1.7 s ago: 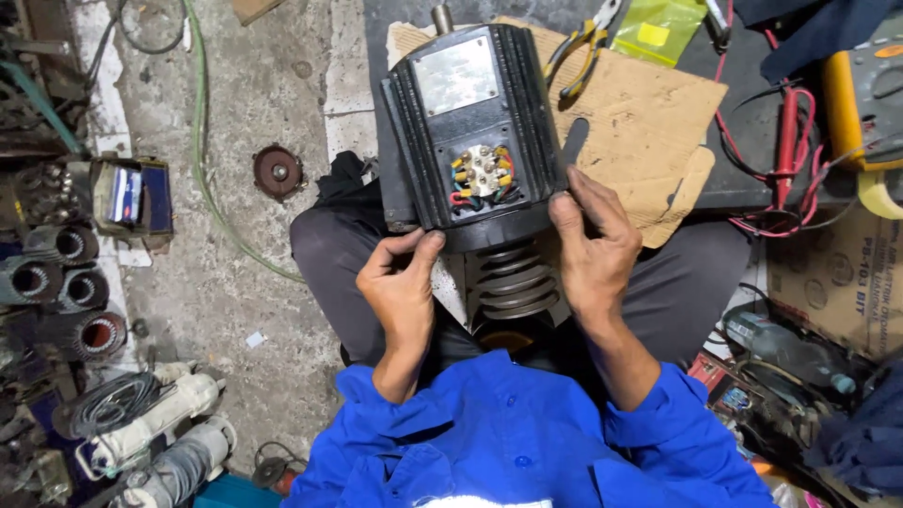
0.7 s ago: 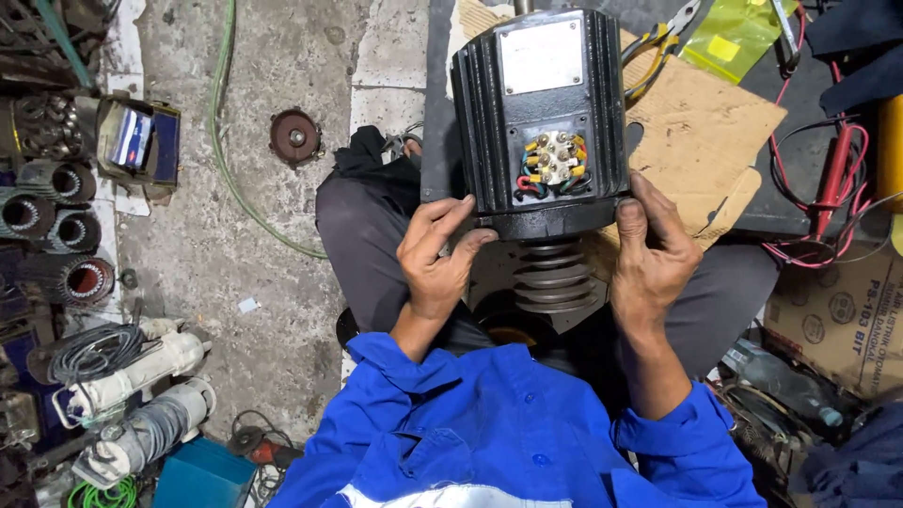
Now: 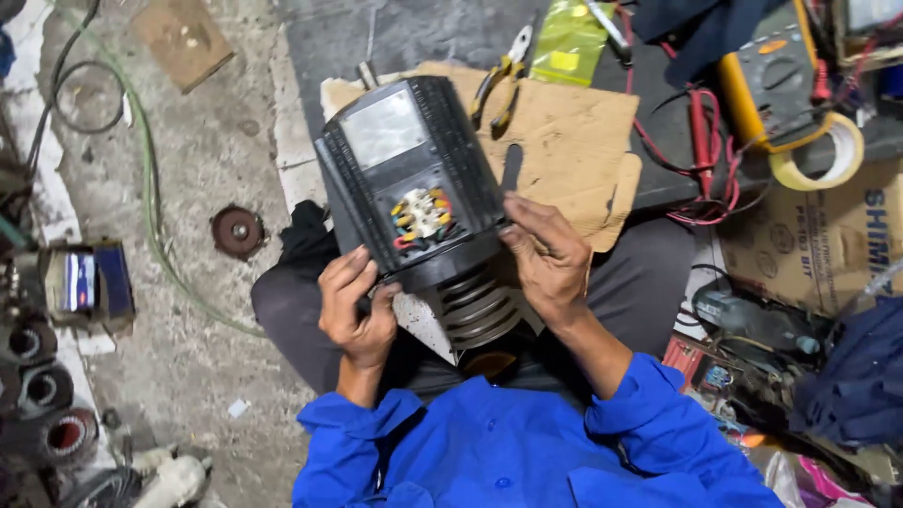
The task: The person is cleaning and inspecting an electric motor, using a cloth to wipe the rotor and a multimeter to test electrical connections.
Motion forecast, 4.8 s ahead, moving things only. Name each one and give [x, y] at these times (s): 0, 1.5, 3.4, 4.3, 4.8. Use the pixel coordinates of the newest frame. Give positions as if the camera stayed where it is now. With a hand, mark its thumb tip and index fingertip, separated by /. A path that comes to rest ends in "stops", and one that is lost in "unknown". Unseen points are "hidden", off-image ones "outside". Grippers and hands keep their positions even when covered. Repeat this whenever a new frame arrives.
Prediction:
dark blue cloth: [698, 31] [602, 23] [605, 43] [518, 35] [518, 44]
analog meter in a cardboard box: [868, 28] [868, 28] hidden outside outside
left hand: [402, 282]/[377, 266] [564, 121]/[605, 20] [587, 71]/[603, 64] outside [516, 86]/[513, 51]
right hand: [499, 227]/[505, 206] outside unknown

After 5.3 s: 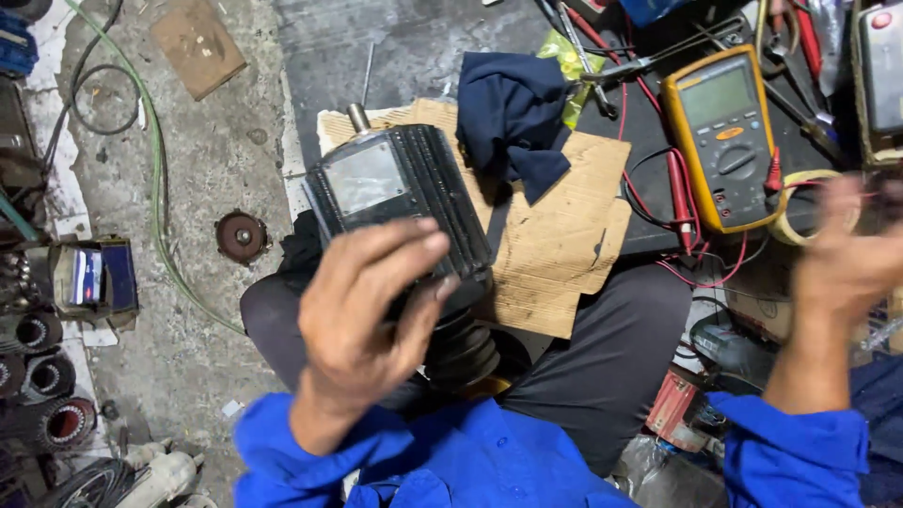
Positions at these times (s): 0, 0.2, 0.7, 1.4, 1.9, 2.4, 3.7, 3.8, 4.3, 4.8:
yellow digital multimeter: [725, 138] [725, 138] [733, 132] [728, 127] [729, 122] [760, 107] [805, 115] stops
open blue cardboard box: [656, 8] [656, 8] [656, 8] [656, 8] [656, 8] [656, 8] outside outside outside outside
left hand: [452, 275]/[439, 243] [447, 292]/[428, 266] [462, 294]/[446, 276] [450, 245]/[434, 230] [453, 241]/[438, 225] [453, 239]/[439, 221] [440, 245]/[438, 226] [440, 243]/[438, 227] [443, 244]/[439, 230] [443, 246]/[441, 235]
right hand: [845, 181]/[875, 189] [677, 212]/[801, 149] [685, 202]/[805, 149] [682, 190]/[818, 129] [690, 186]/[817, 115] [730, 172]/[862, 93] outside outside [682, 16]/[683, 39] [675, 56]/[696, 8]

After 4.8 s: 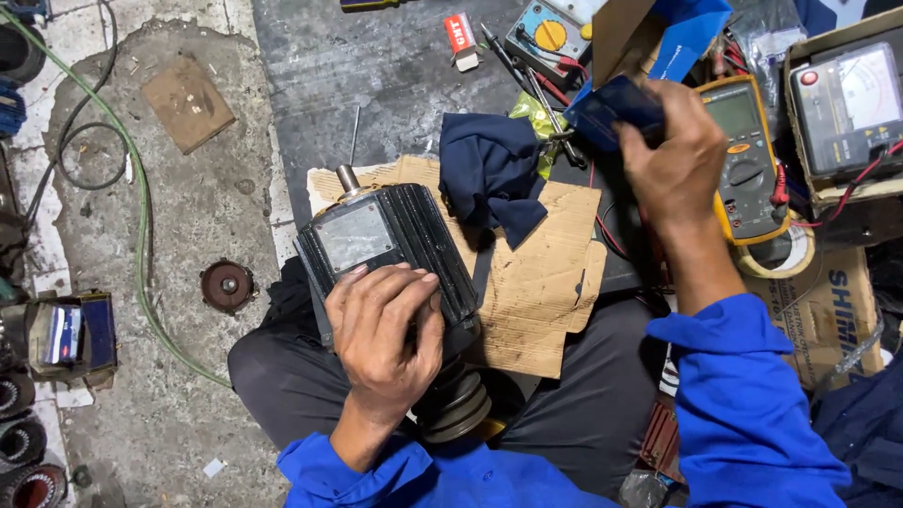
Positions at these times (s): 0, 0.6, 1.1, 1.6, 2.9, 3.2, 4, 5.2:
dark blue cloth: [490, 172] [490, 172] [483, 170] hidden [563, 198] [563, 198] [565, 167] outside
open blue cardboard box: [649, 68] [724, 60] hidden hidden hidden hidden [655, 102] [655, 102]
left hand: [435, 293]/[433, 283] [437, 294]/[438, 276] [424, 273]/[436, 258] [416, 292]/[416, 284] [359, 363]/[350, 337] [333, 319]/[327, 301] [333, 306]/[327, 280] [549, 471]/[561, 445]
right hand: [631, 120]/[644, 82] [811, 98]/[788, 45] [511, 186]/[501, 149] unknown

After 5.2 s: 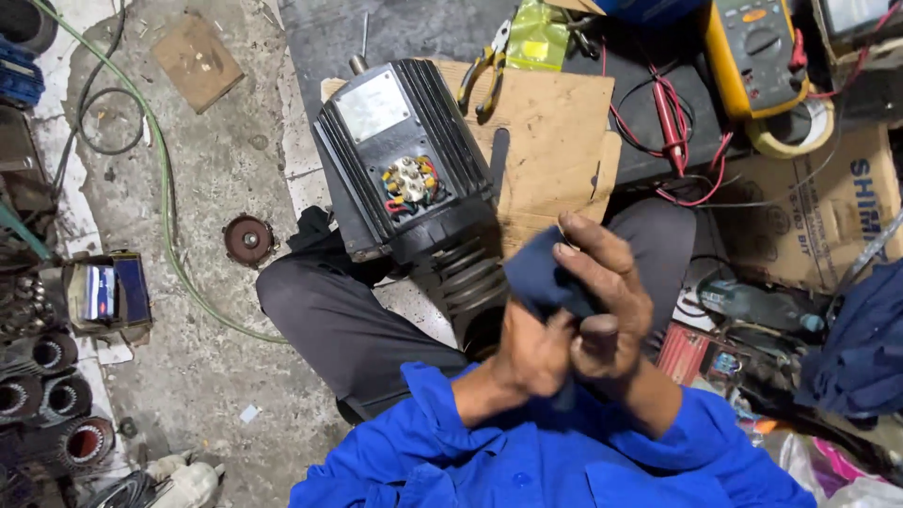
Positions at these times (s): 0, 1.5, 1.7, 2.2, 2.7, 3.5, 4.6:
dark blue cloth: [550, 282] hidden [590, 179] [590, 179] [590, 179] [590, 179] [611, 20]
left hand: [568, 291]/[578, 272] [318, 305]/[315, 276] [305, 299]/[302, 272] [346, 278]/[336, 258] [398, 266]/[360, 246] [460, 245]/[371, 173] [454, 237]/[370, 169]

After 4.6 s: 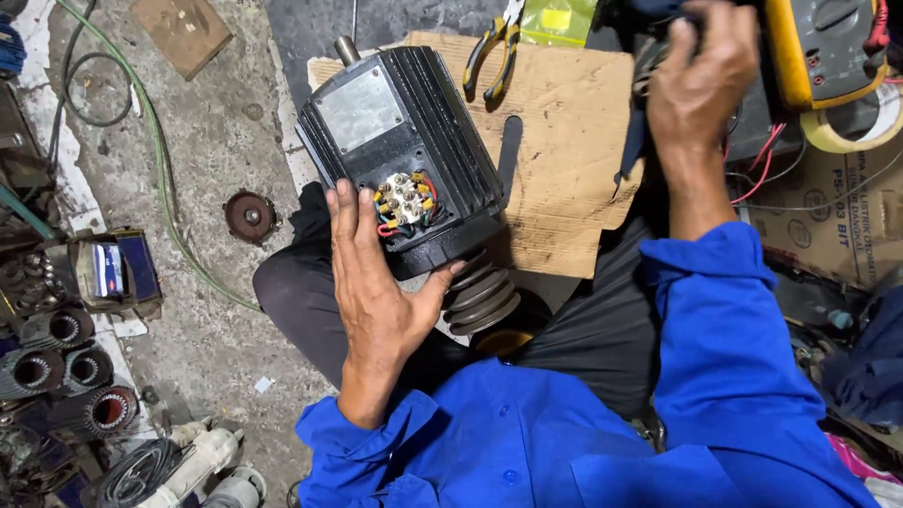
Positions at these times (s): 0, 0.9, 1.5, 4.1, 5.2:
dark blue cloth: [663, 28] [620, 78] [591, 110] hidden [651, 169]
black fan cover with fan inside: hidden hidden hidden [257, 364] [174, 64]
left hand: [460, 262]/[364, 194] [462, 259]/[367, 195] [467, 274]/[363, 196] [302, 358]/[304, 354] [214, 162]/[212, 171]
right hand: [684, 19]/[690, 5] [629, 124]/[614, 95] [568, 149]/[583, 125] unknown

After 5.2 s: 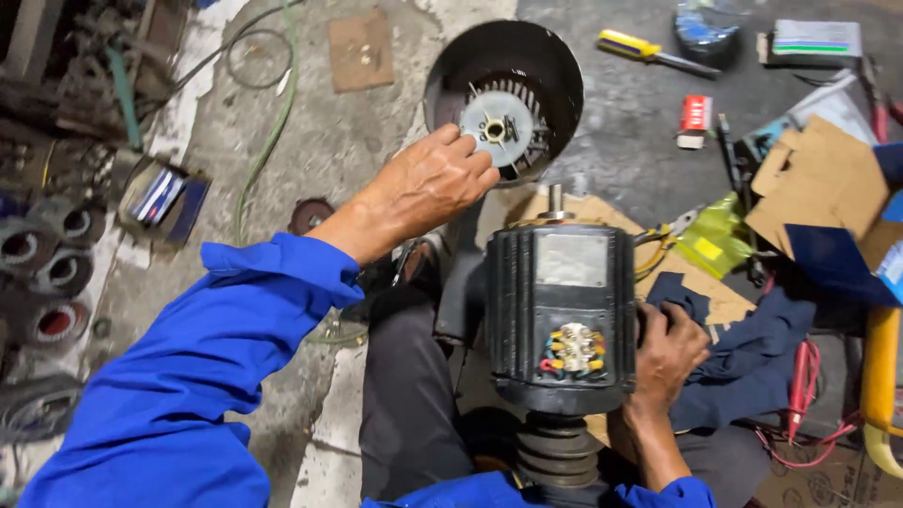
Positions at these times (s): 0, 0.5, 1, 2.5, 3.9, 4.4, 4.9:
black fan cover with fan inside: [504, 102] [593, 120] [585, 121] [585, 121] hidden hidden hidden
small metal screws: [508, 133] [508, 133] [508, 133] [604, 121] outside outside outside
left hand: [476, 173]/[470, 177] [532, 138]/[530, 144] [465, 183]/[466, 177] [470, 235]/[467, 217] [629, 491]/[634, 460] stops
right hand: [631, 322]/[642, 304] [646, 318]/[661, 304] [646, 149]/[639, 133] [605, 129]/[603, 111] outside outside outside

